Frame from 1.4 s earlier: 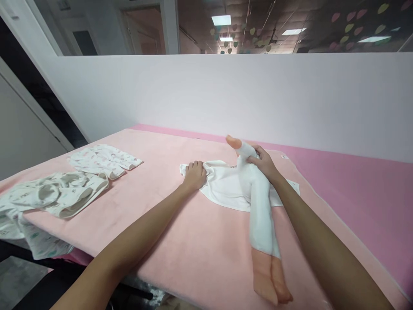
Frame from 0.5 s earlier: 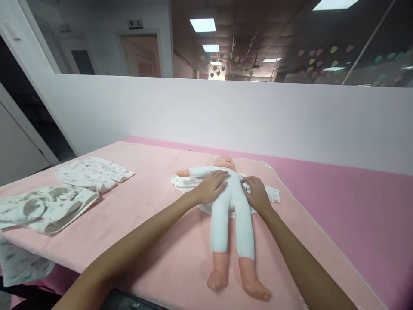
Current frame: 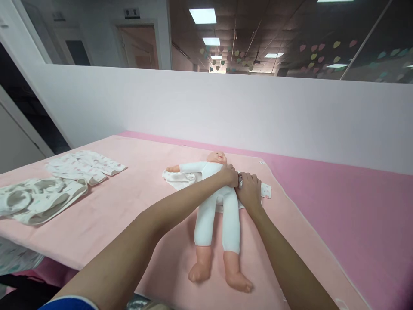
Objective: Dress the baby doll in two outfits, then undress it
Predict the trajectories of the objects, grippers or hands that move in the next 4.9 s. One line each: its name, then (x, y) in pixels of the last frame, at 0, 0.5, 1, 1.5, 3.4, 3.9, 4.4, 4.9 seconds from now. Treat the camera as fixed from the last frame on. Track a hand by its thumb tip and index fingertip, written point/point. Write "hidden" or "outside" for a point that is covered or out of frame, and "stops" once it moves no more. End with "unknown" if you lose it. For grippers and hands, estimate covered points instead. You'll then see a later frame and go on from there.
baby doll with white cloth body: (218, 181) (213, 182) (209, 183) (211, 182) (372, 219) (367, 223) (366, 214) (366, 214)
white baby shirt with pink print: (216, 191) (215, 194) (225, 194) (228, 185) (228, 185) (228, 185) (228, 185) (214, 180)
left hand: (236, 183)/(237, 178) (231, 178)/(230, 168) (222, 169)/(219, 162) (226, 174)/(227, 164) (331, 195)/(311, 186) (307, 199)/(302, 191) (206, 168)/(210, 176) (197, 167)/(195, 173)
right hand: (238, 182)/(238, 177) (241, 186)/(240, 175) (244, 186)/(243, 181) (244, 181)/(247, 173) unknown

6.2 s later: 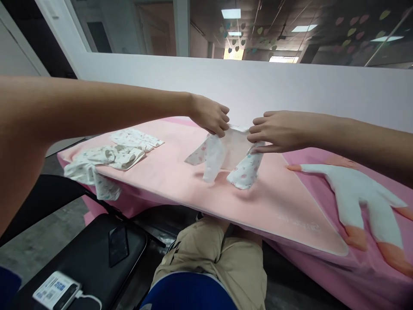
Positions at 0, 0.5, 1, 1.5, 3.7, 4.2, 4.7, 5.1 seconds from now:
white baby shirt with pink print: (231, 155) (241, 159) (247, 162) (243, 166) (149, 143) stops
white baby shirt with green print: (113, 157) (113, 157) (113, 157) (113, 157) (117, 155) (113, 143) (168, 144) (224, 208)
left hand: (219, 117)/(215, 119) (224, 136)/(224, 135) (227, 134)/(226, 134) (237, 138)/(235, 140) (99, 151)/(88, 153) (88, 121)/(89, 123) (135, 83)/(140, 93) (198, 153)/(195, 162)
right hand: (252, 147)/(258, 145) (265, 156)/(274, 155) (258, 162)/(268, 158) (252, 143)/(255, 139) unknown

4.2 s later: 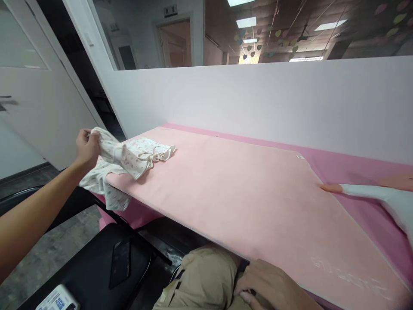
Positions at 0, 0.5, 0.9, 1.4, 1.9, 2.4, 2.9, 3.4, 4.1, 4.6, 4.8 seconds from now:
white baby shirt with green print: (119, 155) (168, 163) (236, 262) (252, 245) (252, 181) stops
left hand: (96, 134)/(97, 136) (119, 93)/(124, 105) (197, 184)/(194, 194) (216, 184)/(214, 191) unknown

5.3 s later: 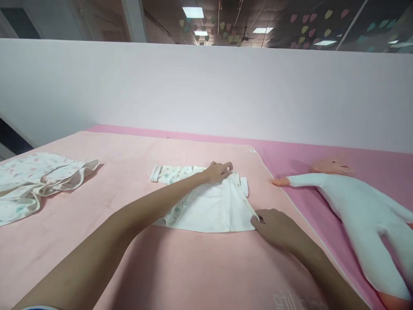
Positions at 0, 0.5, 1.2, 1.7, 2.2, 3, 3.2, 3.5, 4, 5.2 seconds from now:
left hand: (232, 171)/(231, 172) (216, 181)/(222, 174) (217, 170)/(221, 167) (219, 172)/(216, 175) (227, 173)/(221, 175) (230, 186)/(218, 183) (229, 181)/(219, 179) (226, 176)/(219, 177) (226, 173)/(227, 169) (224, 176)/(228, 170)
right hand: (255, 216)/(263, 228) (233, 210)/(233, 200) (219, 230)/(207, 213) (241, 199)/(247, 202) (249, 198)/(257, 204) (221, 220)/(214, 199) (222, 222)/(210, 204) (221, 228)/(210, 207) (245, 196)/(254, 202) (241, 208)/(238, 206)

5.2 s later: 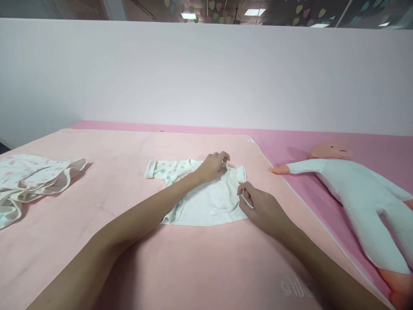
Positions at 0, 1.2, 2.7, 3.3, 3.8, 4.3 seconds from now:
white baby shirt with green print: (201, 198) (200, 194) (207, 190) stops
left hand: (223, 168)/(228, 161) (202, 167)/(202, 161) (190, 172)/(195, 169) (202, 171)/(193, 171) (200, 168)/(194, 172) (170, 156)/(170, 159)
right hand: (244, 198)/(241, 196) (218, 202)/(218, 203) (197, 213)/(202, 216) (196, 210)/(204, 216) (197, 210)/(204, 219) (133, 189)/(143, 196)

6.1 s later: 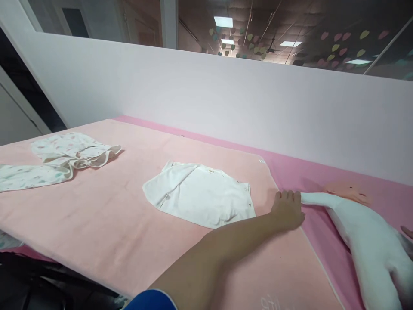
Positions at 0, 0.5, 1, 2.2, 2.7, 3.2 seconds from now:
baby doll with white cloth body: (368, 234) (355, 227) (325, 205) (213, 186) (213, 186) (213, 191)
left hand: (307, 210)/(297, 191) (311, 208)/(297, 200) (260, 173)/(254, 167) (182, 172)/(183, 170) (183, 174)/(183, 171) (184, 161)/(179, 161)

